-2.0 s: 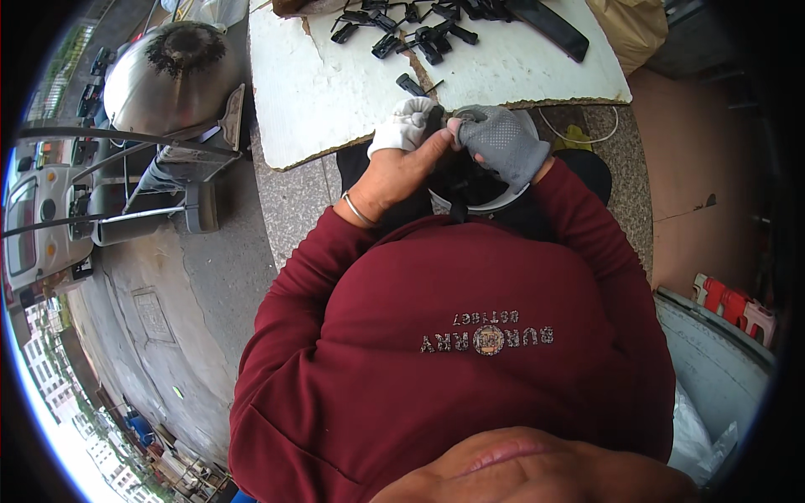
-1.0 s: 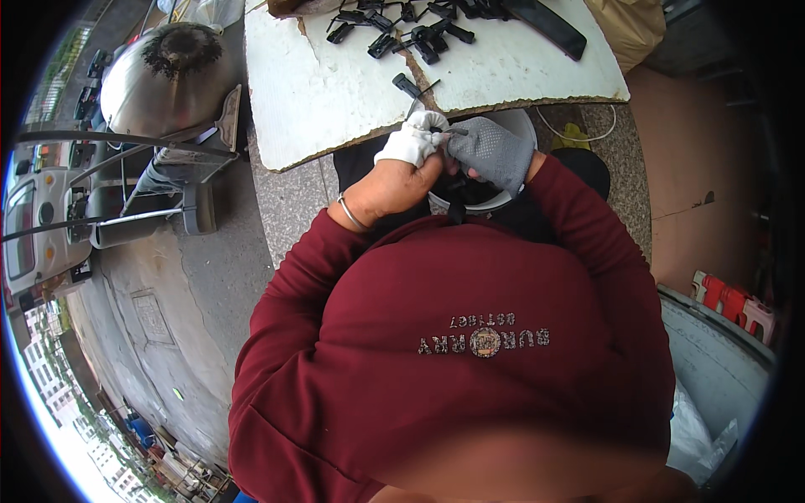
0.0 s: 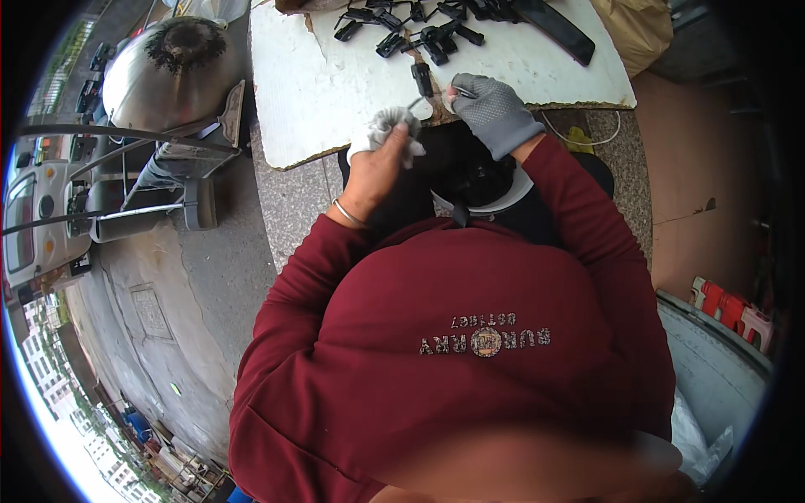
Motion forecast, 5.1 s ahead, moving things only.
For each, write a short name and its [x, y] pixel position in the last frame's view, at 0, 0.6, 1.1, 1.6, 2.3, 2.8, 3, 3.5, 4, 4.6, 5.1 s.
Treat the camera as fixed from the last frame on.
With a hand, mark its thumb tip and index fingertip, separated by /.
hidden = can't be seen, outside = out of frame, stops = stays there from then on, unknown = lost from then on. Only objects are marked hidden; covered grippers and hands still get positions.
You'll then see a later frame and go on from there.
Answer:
small metal trimming tool: [463, 92] [419, 91] [403, 117] [256, 248] [198, 278] [201, 272] [208, 268] [265, 255] [441, 199] [442, 222] hidden
black plastic clip: [423, 79] [409, 87] [379, 132] [233, 256] [194, 292] [189, 280] [193, 277] [217, 257] hidden hidden hidden
left hand: [408, 125]/[419, 124] [387, 107]/[390, 107] [369, 120]/[380, 112] [264, 244]/[267, 231] [199, 290]/[199, 284] [202, 276]/[202, 270] [208, 275]/[209, 270] [240, 254]/[241, 235] [406, 234]/[419, 212] [424, 244]/[435, 226] [281, 218]/[288, 209]
right hand: [451, 97]/[449, 89] [414, 96]/[417, 77] [398, 132]/[387, 129] [259, 251]/[243, 241] [202, 281]/[200, 278] [200, 276]/[207, 277] [205, 271]/[215, 277] [262, 266]/[260, 258] [412, 222]/[425, 213] [421, 233]/[431, 247] [393, 196]/[402, 204]

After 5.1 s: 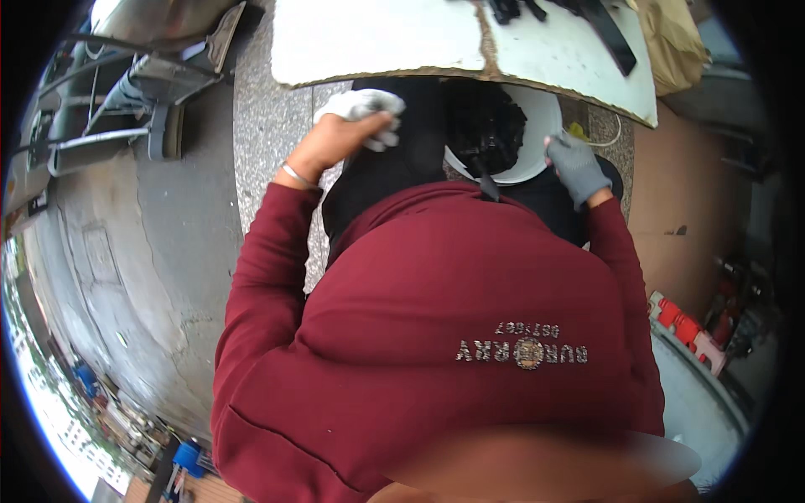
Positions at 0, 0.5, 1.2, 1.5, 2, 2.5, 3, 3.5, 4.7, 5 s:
small metal trimming tool: hidden hidden hidden hidden hidden hidden [751, 157] [736, 144] [732, 135] [727, 143]
black plastic clip: hidden [250, 207] [206, 198] hidden hidden hidden hidden hidden hidden hidden
black plastic clip: [549, 14] [549, 14] [549, 14] [549, 14] hidden hidden [758, 170] hidden [733, 132] hidden
left hand: [396, 115]/[406, 106] [252, 210]/[251, 210] [212, 194]/[212, 195] [295, 194]/[279, 195] [757, 161]/[754, 150] unknown
right hand: [553, 140]/[555, 153] [300, 181]/[311, 181] [279, 114]/[291, 122] [601, 8]/[606, 3] unknown

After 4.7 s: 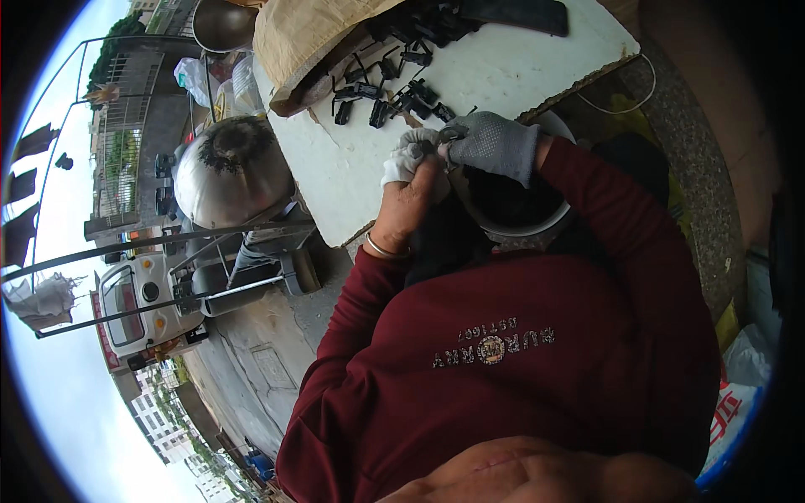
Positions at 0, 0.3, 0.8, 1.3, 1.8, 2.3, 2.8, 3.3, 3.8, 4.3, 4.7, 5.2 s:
small metal trimming tool: [453, 132] [452, 157] [462, 117] [450, 154] [443, 152] [455, 132] [465, 116] [451, 124] [446, 143] [440, 155] [446, 145] [447, 138]
black plastic clip: [444, 113] [444, 113] [444, 113] [444, 113] [444, 113] [444, 113] [444, 113] [435, 139] [431, 144] [418, 145] [408, 146] hidden
left hand: [435, 157]/[441, 146] [441, 172]/[447, 160] [423, 180]/[431, 159] [441, 176]/[452, 163] [433, 180]/[430, 145] [429, 173]/[443, 148] [438, 168]/[439, 148] [436, 153]/[434, 138] [432, 155]/[435, 143] [437, 165]/[443, 154] [414, 153]/[422, 153] [432, 161]/[438, 146]
right hand: [442, 149]/[444, 150] [436, 168]/[448, 184] [451, 129]/[461, 125] [441, 171]/[458, 181] [433, 169]/[443, 172] [465, 124]/[461, 108] [460, 117]/[461, 107] [437, 139]/[446, 136] [439, 155]/[451, 166] [437, 162]/[448, 175] [435, 157]/[439, 153] [434, 153]/[438, 145]

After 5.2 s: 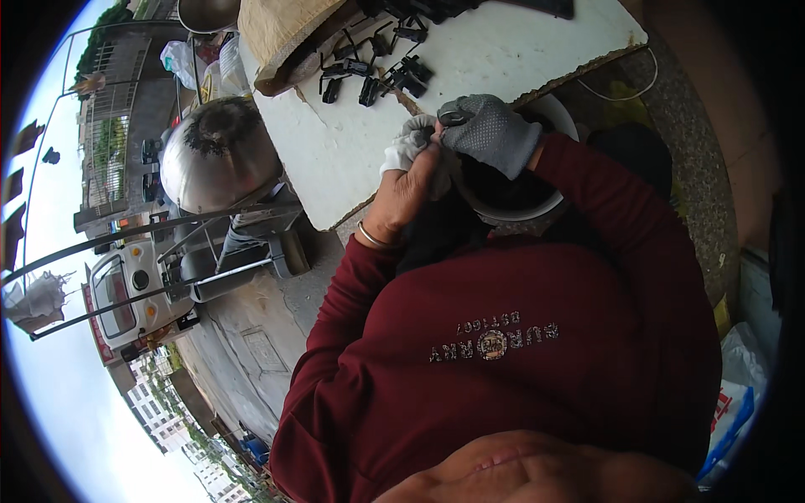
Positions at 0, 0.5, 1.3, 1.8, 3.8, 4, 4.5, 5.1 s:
small metal trimming tool: [453, 118] [455, 135] [478, 83] hidden [468, 108] [467, 106] [455, 128] [464, 95]
black plastic clip: hidden [430, 64] [430, 64] [454, 84] [457, 86] [457, 86] [457, 86] [451, 99]
black plastic clip: hidden [419, 86] [427, 82] [439, 97] [421, 122] [443, 121] hidden hidden
left hand: [435, 146]/[442, 127] [439, 153]/[443, 151] [419, 88]/[423, 68] [438, 107]/[436, 82] [425, 124]/[430, 114] [451, 134]/[457, 122] [441, 157]/[450, 149] [429, 120]/[426, 96]
right hand: [438, 136]/[442, 126] [440, 148]/[456, 159] [468, 94]/[466, 76] [452, 93]/[451, 83] [463, 128]/[459, 120] [452, 126]/[453, 122] [458, 158]/[456, 166] [468, 99]/[464, 82]

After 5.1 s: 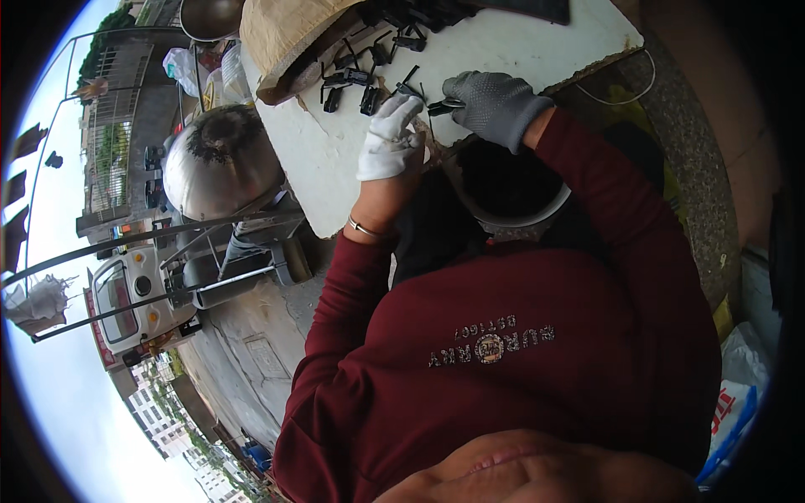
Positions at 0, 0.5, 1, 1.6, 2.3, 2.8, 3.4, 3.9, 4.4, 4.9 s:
small metal trimming tool: [454, 103] [440, 137] [435, 124] [420, 129] [431, 131] [460, 110] [390, 97] [408, 103] [433, 154] [480, 136]
black plastic clip: [440, 108] [425, 114] [413, 126] [365, 134] [408, 133] hidden hidden hidden hidden hidden
black plastic clip: [410, 93] [410, 93] [410, 93] [410, 93] [410, 93] [410, 93] [395, 91] [399, 107] [412, 117] [452, 122]
black plastic clip: [370, 101] [370, 101] [370, 101] [370, 101] [370, 101] [370, 101] [364, 112] [394, 131] hidden hidden
black plastic clip: [358, 78] [358, 78] [358, 78] [358, 78] [358, 78] [358, 78] [358, 90] [374, 96] stops
left hand: [419, 129]/[415, 106] [427, 124]/[424, 109] [423, 139]/[422, 128] [381, 139]/[385, 134] [417, 146]/[424, 141] [414, 147]/[413, 139] [359, 124]/[357, 114] [360, 130]/[364, 120] [413, 131]/[414, 118] [472, 141]/[473, 134]
right hand: [457, 107]/[454, 90] [426, 156]/[437, 135] [427, 148]/[443, 148] [410, 147]/[410, 140] [422, 143]/[435, 149] [441, 133]/[468, 147] [402, 96]/[406, 88] [397, 106]/[384, 88] [423, 165]/[411, 138] [474, 146]/[482, 149]

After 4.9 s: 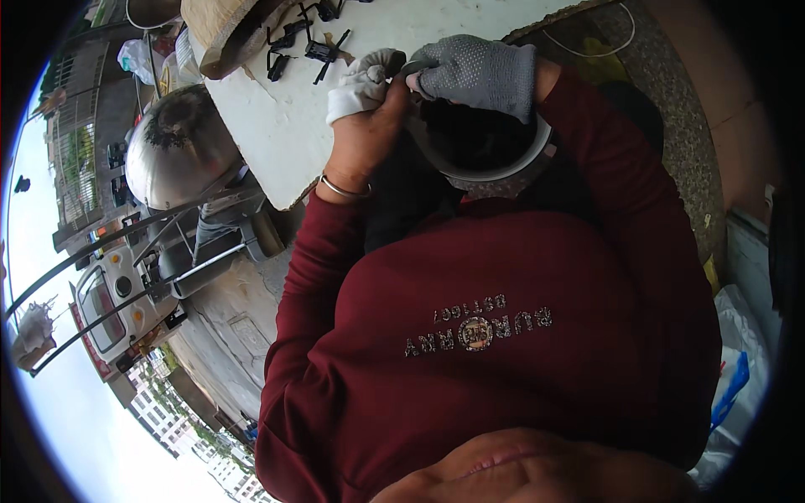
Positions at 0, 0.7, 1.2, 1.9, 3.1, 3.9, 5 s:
small metal trimming tool: [418, 65] [423, 67] [410, 62] hidden [278, 218] [209, 149] [239, 132]
black plastic clip: [395, 63] [346, 74] hidden hidden hidden hidden hidden
black plastic clip: hidden hidden hidden hidden [253, 175] [209, 163] [215, 155]
left hand: [406, 73]/[408, 65] [351, 77]/[354, 64] [387, 104]/[405, 84] [467, 177]/[474, 162] [263, 207]/[269, 213] [201, 186]/[205, 167] [203, 174]/[207, 149]
right hand: [407, 79]/[424, 85] [417, 92]/[413, 79] [389, 88]/[399, 73] [474, 172]/[489, 172] [265, 227]/[279, 212] [203, 172]/[223, 170] [232, 158]/[236, 148]

